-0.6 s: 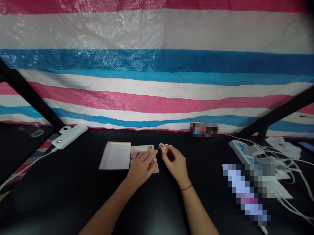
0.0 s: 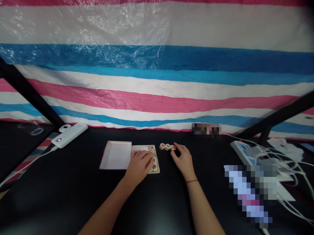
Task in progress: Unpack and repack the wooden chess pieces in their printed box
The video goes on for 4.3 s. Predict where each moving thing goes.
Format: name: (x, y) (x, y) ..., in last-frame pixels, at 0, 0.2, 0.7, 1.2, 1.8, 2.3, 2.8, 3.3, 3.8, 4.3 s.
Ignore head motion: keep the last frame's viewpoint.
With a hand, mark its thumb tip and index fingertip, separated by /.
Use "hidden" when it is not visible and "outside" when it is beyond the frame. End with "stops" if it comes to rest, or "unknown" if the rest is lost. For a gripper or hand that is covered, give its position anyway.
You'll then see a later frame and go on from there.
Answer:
round wooden chess piece with red character: (152, 148) (152, 148) (152, 148) (152, 148) (152, 148) (153, 148) (156, 153) (182, 147) (177, 149) (177, 149)
left hand: (151, 158)/(156, 157) (151, 158)/(155, 157) (150, 158)/(154, 156) (148, 156)/(152, 156) (148, 146)/(146, 149) (151, 149)/(154, 147) (157, 155)/(159, 150) (140, 147)/(138, 141) (139, 147)/(138, 142) (152, 160)/(155, 150)
right hand: (173, 149)/(172, 144) (172, 149)/(173, 147) (172, 149)/(173, 147) (172, 150)/(172, 147) (155, 153)/(155, 149) (154, 152)/(154, 151) (155, 156)/(154, 150) (181, 148)/(181, 144) (176, 151)/(176, 149) (151, 158)/(150, 154)

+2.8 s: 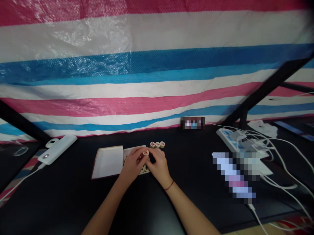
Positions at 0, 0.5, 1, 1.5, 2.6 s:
round wooden chess piece with red character: (146, 153) (171, 143) (167, 146) stops
left hand: (146, 155)/(149, 149) (130, 150)/(128, 144) (129, 150)/(129, 145) (143, 160)/(144, 150) (136, 156)/(137, 150)
right hand: (146, 156)/(144, 150) (169, 144)/(170, 140) (167, 148)/(167, 146) (141, 159)/(141, 155) (167, 147)/(167, 144)

